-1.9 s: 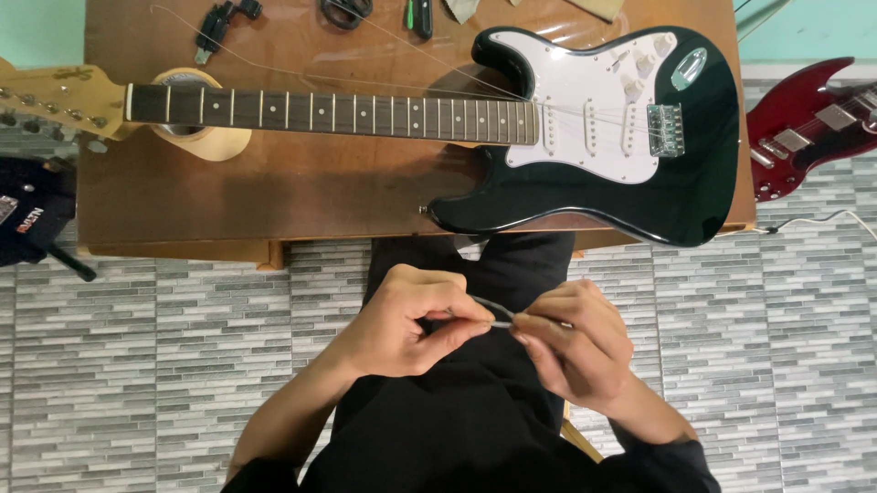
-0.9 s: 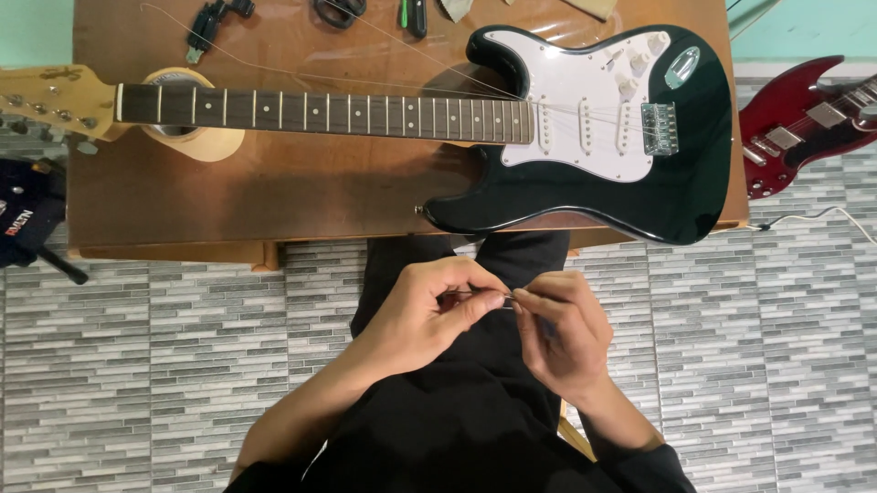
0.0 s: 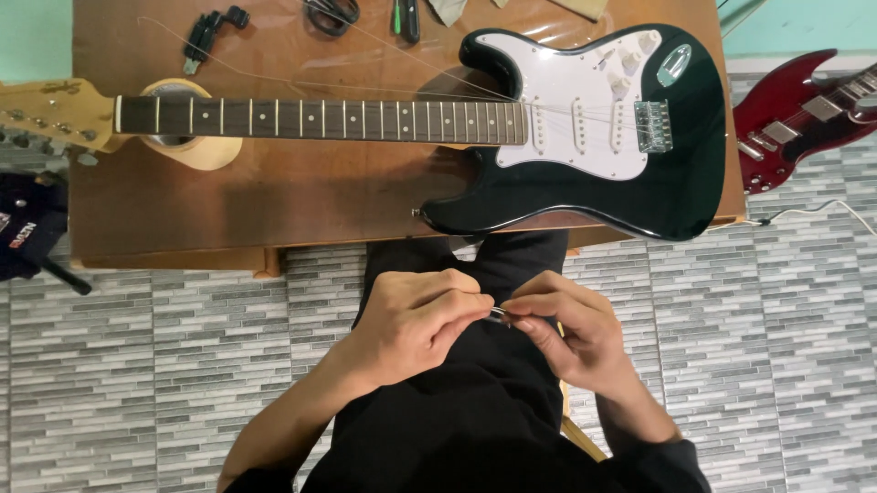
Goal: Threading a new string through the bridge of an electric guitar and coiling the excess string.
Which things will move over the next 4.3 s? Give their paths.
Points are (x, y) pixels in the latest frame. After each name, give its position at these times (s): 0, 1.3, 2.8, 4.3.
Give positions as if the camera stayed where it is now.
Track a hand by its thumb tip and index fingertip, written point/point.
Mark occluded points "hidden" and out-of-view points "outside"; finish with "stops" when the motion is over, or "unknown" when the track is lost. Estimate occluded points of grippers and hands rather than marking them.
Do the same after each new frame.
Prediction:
coiled guitar string: (497, 314) (487, 272) (298, 181) (298, 181)
thin metal guitar string: (330, 85) (330, 85) (330, 85) (461, 62)
left hand: (488, 303)/(492, 310) (477, 275)/(481, 278) (287, 194)/(274, 186) (414, 34)/(416, 41)
right hand: (514, 315)/(505, 309) (502, 269)/(499, 260) (362, 217)/(365, 222) (524, 87)/(521, 92)

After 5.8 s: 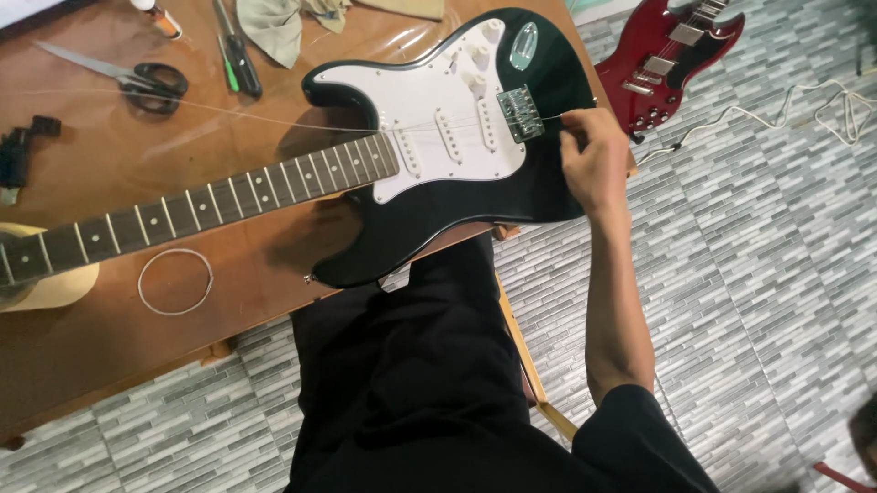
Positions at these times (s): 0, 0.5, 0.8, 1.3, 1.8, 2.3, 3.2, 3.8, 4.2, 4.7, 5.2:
thin metal guitar string: (425, 129) (426, 133) (444, 130) (356, 120) (443, 179) (457, 128) (548, 116) (551, 118) (534, 121) (534, 124) (567, 143)
right hand: (560, 132)/(559, 115) (562, 122)/(563, 124) (644, 114)/(645, 121) (556, 122)/(557, 122) (642, 144)/(654, 151) (572, 124)/(575, 123) (578, 136)/(582, 121) (564, 113)/(579, 76) (538, 120)/(544, 119) (546, 120)/(544, 121) (599, 167)/(593, 163)

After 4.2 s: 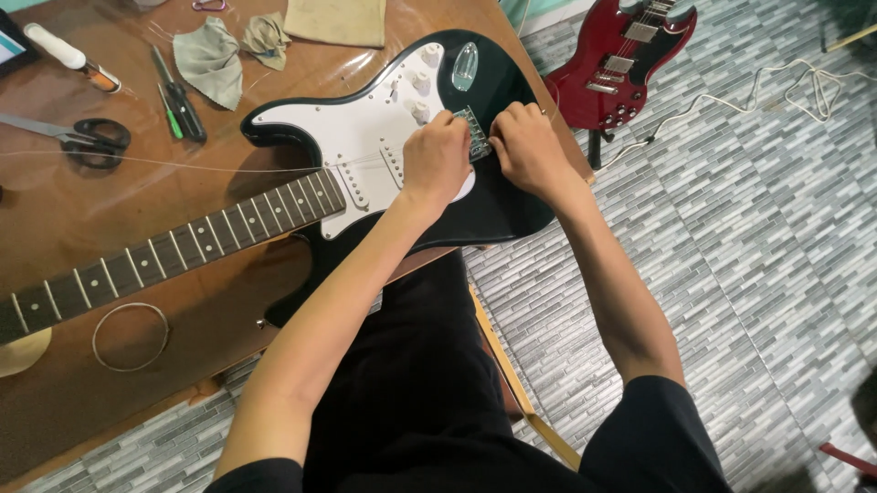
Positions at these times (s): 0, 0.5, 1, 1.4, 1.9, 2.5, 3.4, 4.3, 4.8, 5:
thin metal guitar string: (488, 140) (488, 143) (511, 166) (374, 324) (250, 468) (294, 459) (299, 448) (285, 456) (288, 483) (280, 476)
left hand: (461, 141)/(462, 143) (462, 145)/(466, 141) (488, 195)/(485, 176) (362, 321)/(367, 316) (210, 485)/(237, 471) (270, 480)/(275, 482) (275, 468)/(272, 469) (269, 483)/(266, 471) (257, 491)/(264, 491) outside/(257, 482)
right hand: (491, 139)/(497, 137) (496, 140)/(494, 141) (544, 190)/(536, 186) (380, 326)/(374, 320) (273, 450)/(281, 452) (314, 433)/(318, 442) (321, 435)/(328, 435) (320, 441)/(326, 441) (312, 464)/(319, 462) (314, 454)/(328, 454)

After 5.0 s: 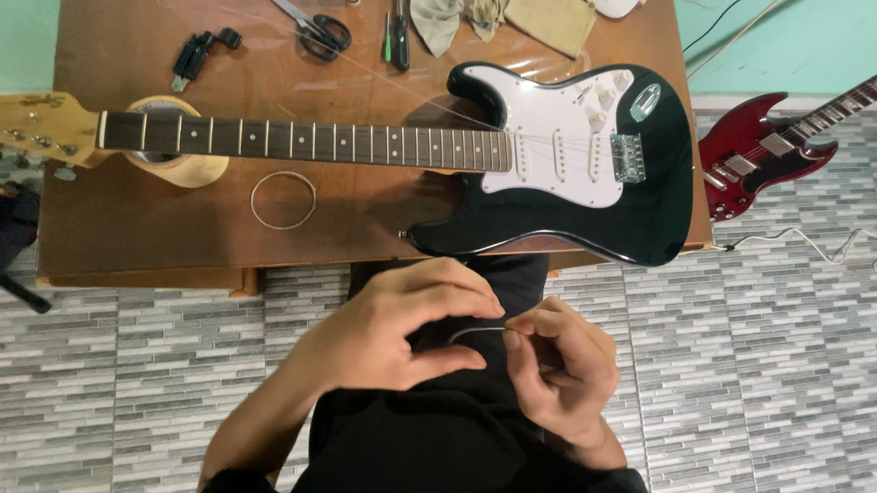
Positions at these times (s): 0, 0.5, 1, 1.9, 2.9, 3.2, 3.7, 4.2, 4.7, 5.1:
thin metal guitar string: (486, 329) (494, 321) (479, 333) (497, 320) (496, 329) (488, 334) (496, 328) (498, 347) stops
left hand: (487, 357)/(493, 317) (486, 323)/(483, 321) (473, 349)/(476, 329) (477, 331)/(474, 315) (480, 331)/(482, 325) (473, 341)/(476, 330) (480, 329)/(479, 323) (482, 343)/(484, 342) (490, 351)/(493, 349) (482, 360)/(489, 346)
right hand: (509, 328)/(515, 334) (500, 324)/(504, 326) (495, 330)/(496, 341) (525, 319)/(521, 323) (514, 335)/(513, 331) (511, 335)/(507, 335) (516, 335)/(518, 334) (516, 349)/(518, 345) (525, 352)/(524, 356) (523, 355)/(523, 353)

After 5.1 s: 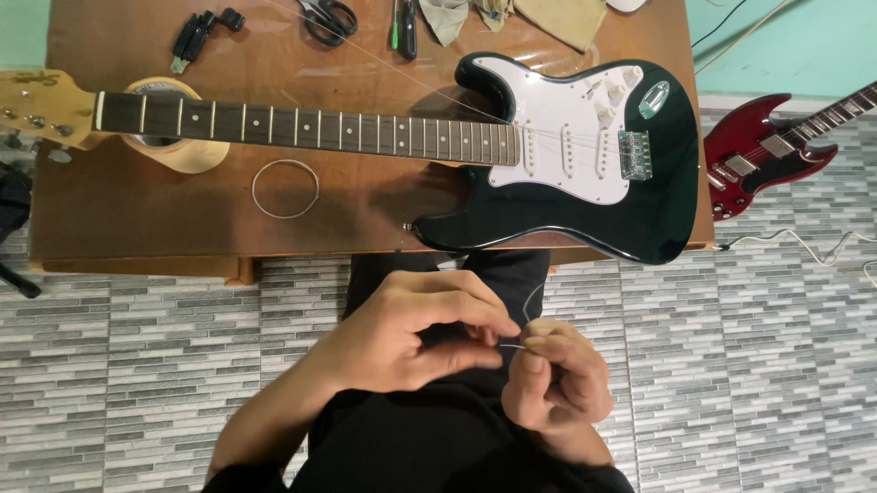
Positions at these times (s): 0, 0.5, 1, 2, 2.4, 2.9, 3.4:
thin metal guitar string: (513, 345) (513, 351) (516, 346) (513, 323) (508, 318) (512, 326) (492, 323)
left hand: (499, 354)/(506, 340) (499, 345)/(499, 346) (502, 346)/(504, 343) (504, 326)/(498, 317) (495, 317)/(490, 327) (498, 323)/(501, 318) (484, 333)/(485, 320)
right hand: (535, 349)/(534, 347) (531, 352)/(530, 350) (533, 348)/(533, 345) (527, 328)/(525, 332) (517, 323)/(515, 334) (524, 332)/(522, 338) (504, 324)/(503, 333)

